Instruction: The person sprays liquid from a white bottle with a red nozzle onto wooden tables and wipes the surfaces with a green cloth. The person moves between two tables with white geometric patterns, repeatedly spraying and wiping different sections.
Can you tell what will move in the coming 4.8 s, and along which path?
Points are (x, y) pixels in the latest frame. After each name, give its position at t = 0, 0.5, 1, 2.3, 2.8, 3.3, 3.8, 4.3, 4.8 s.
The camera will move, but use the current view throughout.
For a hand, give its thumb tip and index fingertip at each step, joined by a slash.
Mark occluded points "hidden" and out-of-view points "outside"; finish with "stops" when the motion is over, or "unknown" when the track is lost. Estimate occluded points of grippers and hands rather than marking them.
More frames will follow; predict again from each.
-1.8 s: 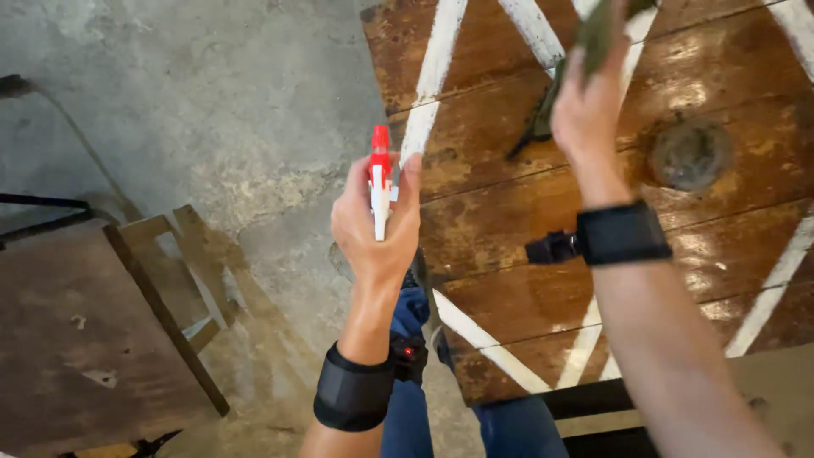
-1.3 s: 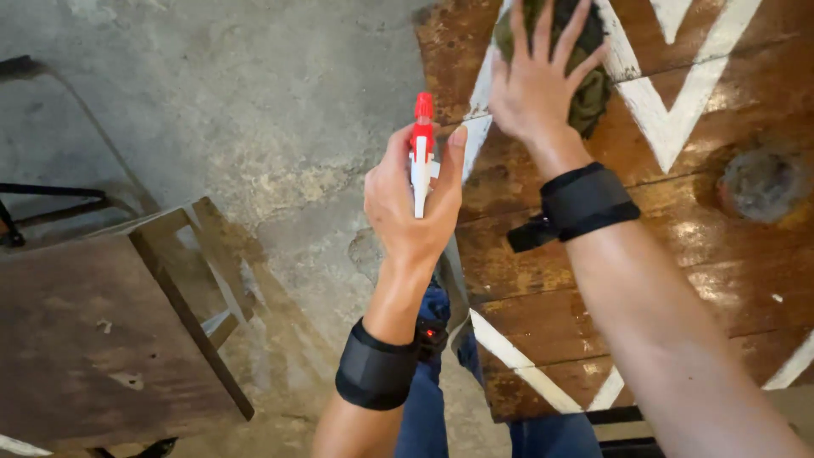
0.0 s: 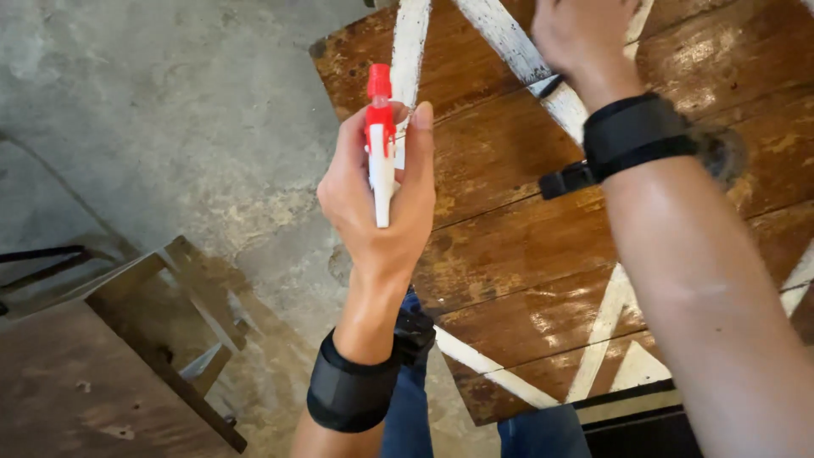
white spray bottle with red nozzle: (382, 153) (348, 179) (351, 240) (374, 293) (386, 330) (394, 339) (437, 345) (429, 351) (394, 362)
green cloth: hidden (535, 30) (402, 125) (507, 121) (414, 205) (409, 177) (535, 158) (580, 178) (449, 224)
left hand: (422, 112)/(392, 107) (377, 142)/(356, 136) (373, 210)/(356, 204) (391, 268)/(375, 259) (401, 312)/(385, 299) (409, 318)/(394, 308) (455, 327)/(441, 318) (447, 338)/(432, 329) (410, 352)/(398, 339)

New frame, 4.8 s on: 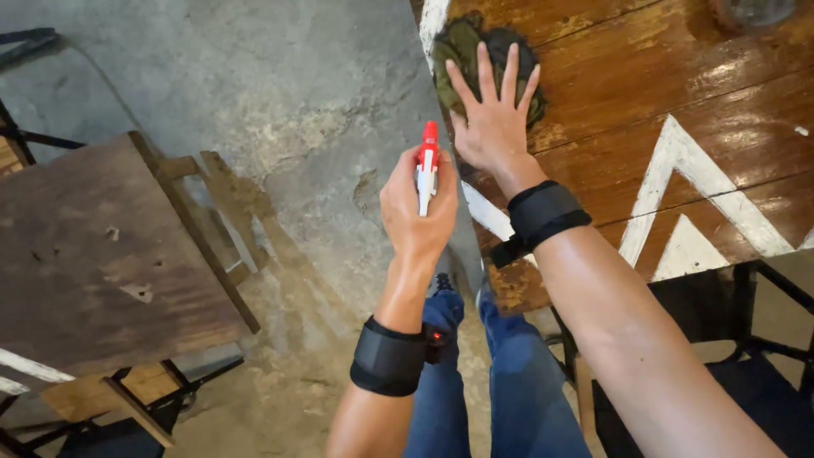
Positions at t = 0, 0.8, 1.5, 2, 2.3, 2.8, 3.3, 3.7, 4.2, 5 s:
white spray bottle with red nozzle: (426, 173) (495, 194) (483, 229) (464, 257) (484, 270) (539, 265) (502, 281) (484, 311) (492, 324) (610, 316)
green cloth: (487, 74) (565, 67) (658, 72) (487, 145) (491, 170) (634, 116) (659, 137) (534, 179) (493, 221) (687, 170)
left hand: (445, 157)/(432, 150) (517, 177)/(502, 172) (503, 211)/(490, 207) (482, 242)/(469, 236) (503, 256)/(489, 247) (559, 251)/(545, 243) (523, 267)/(511, 260) (501, 298)/(490, 285) (508, 313)/(497, 301) (630, 306)/(618, 294)
right hand: (450, 117)/(448, 63) (535, 106)/(536, 60) (612, 89)/(638, 40) (466, 185)/(454, 143) (473, 212)/(462, 173) (600, 148)/(609, 102) (615, 152)/(640, 108) (504, 209)/(504, 169) (479, 259)/(462, 229) (652, 193)/(667, 152)

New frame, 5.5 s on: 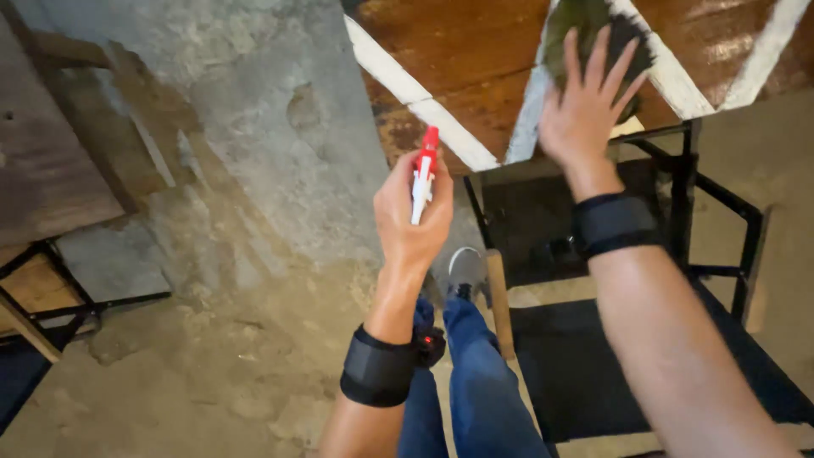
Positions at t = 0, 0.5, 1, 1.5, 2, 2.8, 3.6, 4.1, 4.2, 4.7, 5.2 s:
white spray bottle with red nozzle: (424, 179) (373, 207) (404, 215) (486, 207) (424, 249) (283, 382) outside outside outside outside outside
green cloth: (595, 53) (420, 108) (428, 136) (619, 68) (572, 94) (368, 228) outside outside outside outside outside
left hand: (440, 160)/(430, 155) (391, 194)/(381, 180) (422, 203)/(413, 189) (506, 194)/(497, 182) (442, 232)/(435, 222) (300, 366)/(299, 355) outside outside outside outside outside
right hand: (551, 77)/(574, 25) (400, 152)/(394, 103) (420, 186)/(407, 139) (584, 109)/(598, 58) (532, 126)/(559, 79) (387, 228)/(379, 215) outside outside outside outside outside

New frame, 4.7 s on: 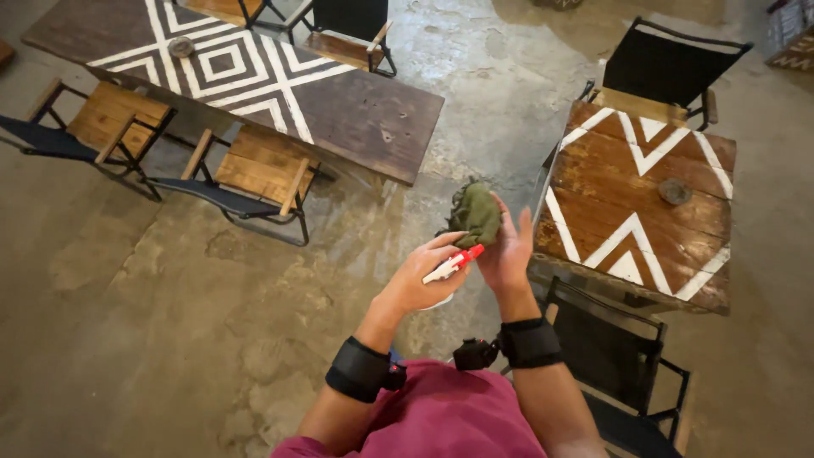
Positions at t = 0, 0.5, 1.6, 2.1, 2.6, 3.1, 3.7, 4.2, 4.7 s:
white spray bottle with red nozzle: (446, 274) (353, 209) (303, 120) (335, 70) (337, 67) (289, 71) (269, 68) (307, 47) (351, 34)
green cloth: (476, 215) (420, 187) (342, 100) (373, 63) (380, 61) (387, 76) (427, 57) (441, 36) (488, 10)
left hand: (465, 271)/(473, 255) (367, 209)/(371, 200) (321, 109)/(322, 101) (352, 56)/(354, 52) (353, 51)/(356, 44) (304, 58)/(307, 44) (281, 55)/(284, 49) (318, 38)/(318, 32) (359, 23)/(359, 18)
right hand: (514, 211)/(490, 191) (423, 188)/(434, 156) (352, 116)/(354, 79) (390, 65)/(389, 52) (393, 61)/(388, 59) (399, 56)/(394, 59) (440, 50)/(430, 42) (458, 28)/(444, 23) (504, 3)/outside

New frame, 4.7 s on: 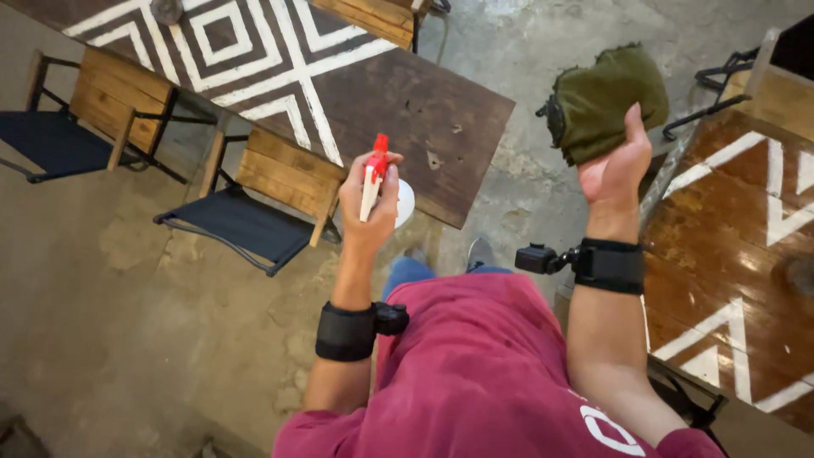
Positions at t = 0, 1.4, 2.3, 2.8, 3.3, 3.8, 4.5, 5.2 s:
white spray bottle with red nozzle: (382, 187) (425, 141) (427, 137) (403, 116) (376, 91) (373, 87) (382, 81) (393, 75)
green cloth: (605, 104) (514, 160) (493, 146) (507, 120) (492, 106) (436, 68) (459, 77) (510, 99)
left hand: (393, 167)/(393, 157) (441, 134)/(434, 134) (440, 131)/(429, 139) (417, 107)/(409, 115) (389, 81)/(383, 79) (384, 81)/(381, 73) (392, 76)/(389, 70) (401, 73)/(396, 65)
right hand: (636, 102)/(607, 78) (525, 163)/(526, 148) (499, 150)/(505, 137) (503, 126)/(511, 117) (470, 107)/(493, 88) (415, 80)/(426, 51) (443, 94)/(448, 66) (493, 104)/(509, 85)

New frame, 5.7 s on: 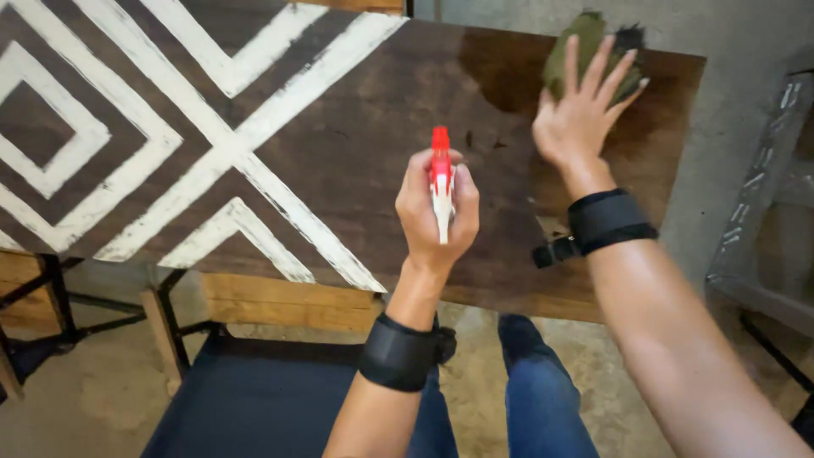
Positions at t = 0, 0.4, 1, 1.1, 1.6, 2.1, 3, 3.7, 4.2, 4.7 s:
white spray bottle with red nozzle: (441, 188) (329, 192) (343, 196) (337, 197) (384, 167) (329, 157) (289, 187) (416, 189) (512, 196) (563, 201)
green cloth: (593, 64) (461, 49) (372, 82) (373, 80) (469, 82) (500, 63) (359, 109) (513, 104) (595, 109) (642, 117)
left hand: (458, 168)/(448, 153) (344, 174)/(331, 160) (356, 178)/(341, 163) (351, 179)/(340, 167) (402, 151)/(386, 133) (352, 135)/(337, 127) (308, 163)/(294, 155) (441, 171)/(422, 160) (538, 182)/(519, 165) (592, 188)/(577, 174)
right hand: (548, 88)/(578, 34) (420, 82)/(429, 22) (360, 132)/(337, 78) (359, 130)/(337, 78) (437, 115)/(440, 60) (452, 84)/(476, 29) (354, 156)/(332, 109) (478, 136)/(489, 83) (554, 121)/(578, 79) (596, 121)/(629, 90)

